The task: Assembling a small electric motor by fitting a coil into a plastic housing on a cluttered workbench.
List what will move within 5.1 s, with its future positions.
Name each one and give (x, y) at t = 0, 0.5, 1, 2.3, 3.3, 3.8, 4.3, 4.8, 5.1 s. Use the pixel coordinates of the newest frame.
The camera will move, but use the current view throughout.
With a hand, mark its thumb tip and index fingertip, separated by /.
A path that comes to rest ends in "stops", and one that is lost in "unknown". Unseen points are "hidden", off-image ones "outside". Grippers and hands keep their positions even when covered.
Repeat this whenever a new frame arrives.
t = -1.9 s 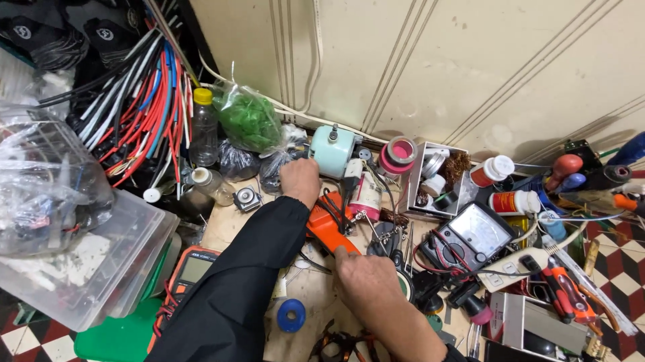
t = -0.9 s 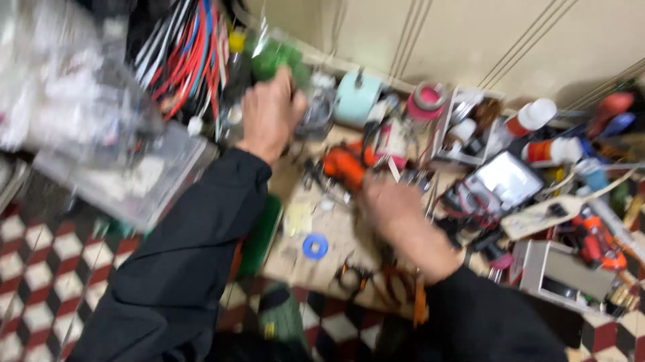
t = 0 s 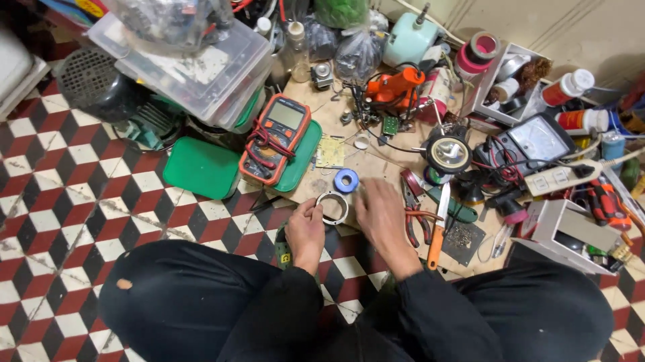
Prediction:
black motor stator with copper coils: (371, 213) (371, 213) (377, 218) (397, 213) (380, 224) (373, 217) (379, 225) (375, 231) (352, 242)
small blue spool: (346, 181) (361, 166) (369, 166) stops
left hand: (321, 207)/(315, 201) (312, 204)/(308, 197) (375, 230)/(364, 197) (399, 232)/(386, 198) (393, 246)/(386, 207) (377, 240)/(368, 198) (377, 245)/(373, 204) (367, 247)/(371, 213) (342, 256)/(345, 220)
right hand: (356, 201)/(359, 182) (355, 176)/(367, 149) (403, 233)/(399, 229) (423, 208)/(415, 202) (410, 209)/(391, 219) (416, 217)/(399, 200) (401, 242)/(405, 209) (388, 249)/(388, 217) (358, 261)/(359, 225)

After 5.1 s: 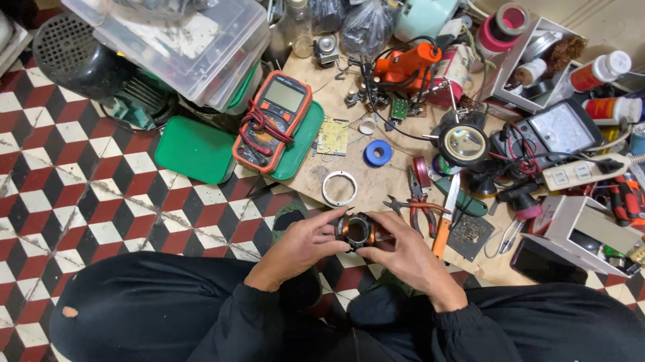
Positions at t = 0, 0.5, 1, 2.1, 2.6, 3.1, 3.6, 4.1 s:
black motor stator with copper coils: (356, 231) (341, 187) (340, 186) (337, 185) (336, 184) (336, 181) (336, 182) (335, 187)
left hand: (345, 249)/(349, 211) (331, 215)/(333, 167) (321, 202)/(332, 165) (326, 199)/(333, 170) (327, 199)/(333, 168) (325, 195)/(333, 167) (327, 199)/(333, 168) (326, 203)/(333, 171)
right hand: (361, 255)/(364, 217) (349, 206)/(349, 171) (350, 204)/(347, 168) (347, 203)/(346, 169) (344, 199)/(346, 168) (339, 199)/(342, 167) (337, 199)/(344, 166) (341, 206)/(343, 172)

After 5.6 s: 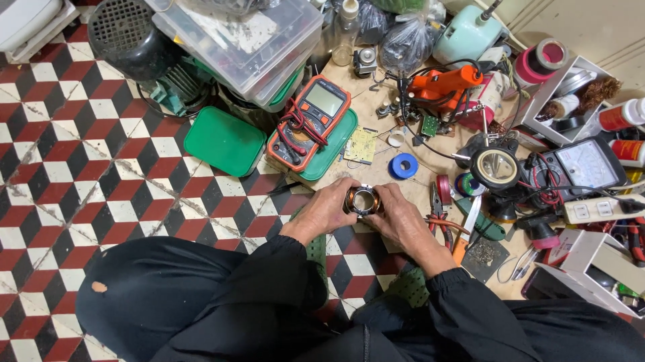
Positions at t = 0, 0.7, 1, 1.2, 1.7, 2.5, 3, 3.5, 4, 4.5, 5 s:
round metal ring: hidden hidden hidden (359, 202) (358, 203) (357, 202) (361, 199) (404, 207) (432, 215) (429, 218) (417, 214)
black motor stator with copper coils: (363, 201) (363, 202) (365, 200) (364, 201) (364, 202) (363, 200) (378, 202) (421, 221) (448, 231) (497, 240) (488, 237)
left hand: (353, 217)/(358, 186) (355, 220)/(358, 180) (355, 221)/(354, 184) (345, 215)/(344, 187) (342, 204)/(341, 201) (341, 203)/(344, 201) (348, 189)/(347, 192) (383, 200)/(411, 200) (403, 202)/(430, 205) (400, 198)/(428, 209) (388, 199)/(413, 211)
right hand: (371, 219)/(372, 188) (366, 223)/(374, 192) (369, 222)/(378, 184) (367, 223)/(379, 181) (358, 225)/(373, 180) (354, 224)/(367, 175) (354, 222)/(390, 175) (389, 235)/(444, 188) (418, 250)/(467, 203) (467, 263)/(520, 224) (467, 257)/(504, 226)

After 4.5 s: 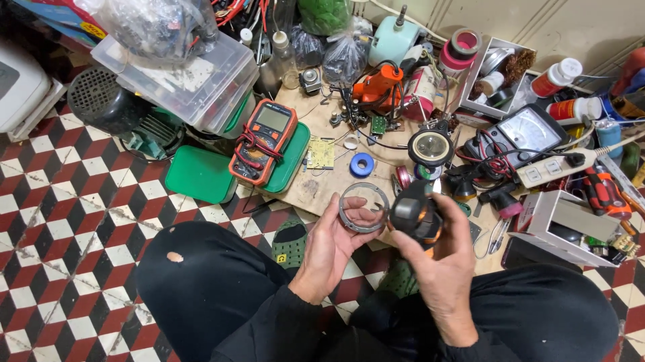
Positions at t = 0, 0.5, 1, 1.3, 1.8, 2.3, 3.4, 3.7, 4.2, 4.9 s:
round metal ring: (363, 208) (358, 209) (350, 206) (348, 205) (358, 211) (360, 214) (360, 217) (361, 218) (359, 218) (353, 215)
black motor stator with copper coils: (416, 214) (417, 214) (413, 210) (411, 209) (382, 214) (376, 216) (372, 220) (373, 222) (371, 224) (362, 219)
left hand: (332, 196)/(362, 201) (329, 200)/(355, 206) (323, 201)/(344, 205) (321, 200)/(339, 203) (340, 206)/(354, 211) (342, 209)/(357, 212) (355, 215)/(363, 213) (356, 217)/(362, 216) (358, 216)/(362, 213) (339, 207)/(355, 198)
right hand: (395, 241)/(433, 196) (402, 236)/(430, 202) (404, 227)/(425, 201) (403, 225)/(425, 199) (367, 235)/(393, 200) (359, 237)/(386, 200) (358, 237)/(379, 202) (353, 246)/(382, 195) (352, 239)/(368, 202) (346, 234)/(355, 194)

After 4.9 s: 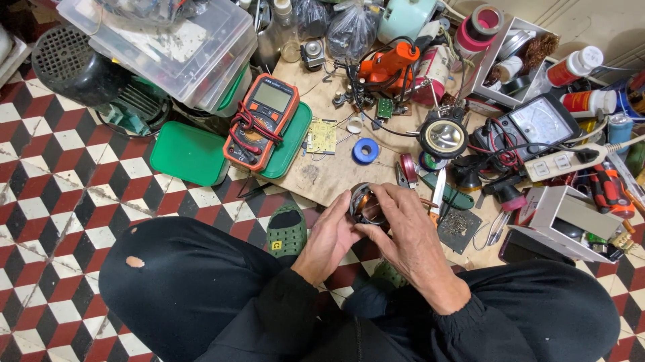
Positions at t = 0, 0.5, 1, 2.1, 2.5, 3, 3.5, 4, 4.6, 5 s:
round metal ring: (364, 204) (357, 209) (362, 209) (353, 192) (357, 192) (365, 188) (392, 215) (392, 216) (387, 211) (370, 213)
black motor stator with copper coils: (374, 208) (367, 213) (371, 213) (360, 195) (361, 198) (385, 195) (396, 219) (418, 211) (413, 211) (392, 217)
left hand: (348, 194)/(366, 185) (342, 191)/(369, 188) (347, 190)/(374, 192) (330, 181)/(349, 183) (327, 187)/(356, 181) (362, 203)/(375, 188) (401, 244)/(401, 220) (393, 237)/(398, 221) (383, 231)/(393, 214) (374, 224)/(369, 202)
right hand: (357, 224)/(369, 183) (354, 230)/(361, 191) (357, 233)/(370, 186) (375, 210)/(382, 185) (385, 210)/(379, 182) (426, 196)/(396, 184) (442, 200)/(391, 199) (415, 232)/(394, 201) (388, 236)/(408, 189) (365, 245)/(401, 190)

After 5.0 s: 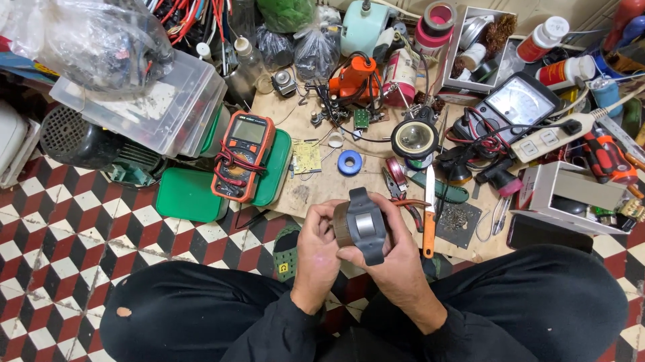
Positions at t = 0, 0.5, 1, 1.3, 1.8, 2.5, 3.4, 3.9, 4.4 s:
round metal ring: (343, 225) (338, 227) (332, 225) (329, 224) (331, 224) (333, 223) (335, 227) (335, 227) (318, 224)
black motor stator with copper coils: (365, 225) (359, 228) (351, 219) (348, 219) (348, 221) (350, 219) (337, 229) (336, 232) (339, 219)
left hand: (351, 235)/(341, 215) (351, 236)/(360, 219) (332, 225)/(335, 207) (330, 219)/(333, 204) (330, 221)/(328, 202) (330, 220)/(320, 205) (322, 226)/(312, 210) (321, 222)/(313, 210) (326, 219)/(323, 200)
right hand: (341, 258)/(368, 197) (339, 260)/(362, 196) (347, 232)/(350, 192) (338, 230)/(337, 191) (342, 235)/(337, 202) (357, 231)/(355, 198) (353, 235)/(354, 199) (351, 238)/(354, 202) (330, 234)/(338, 191)

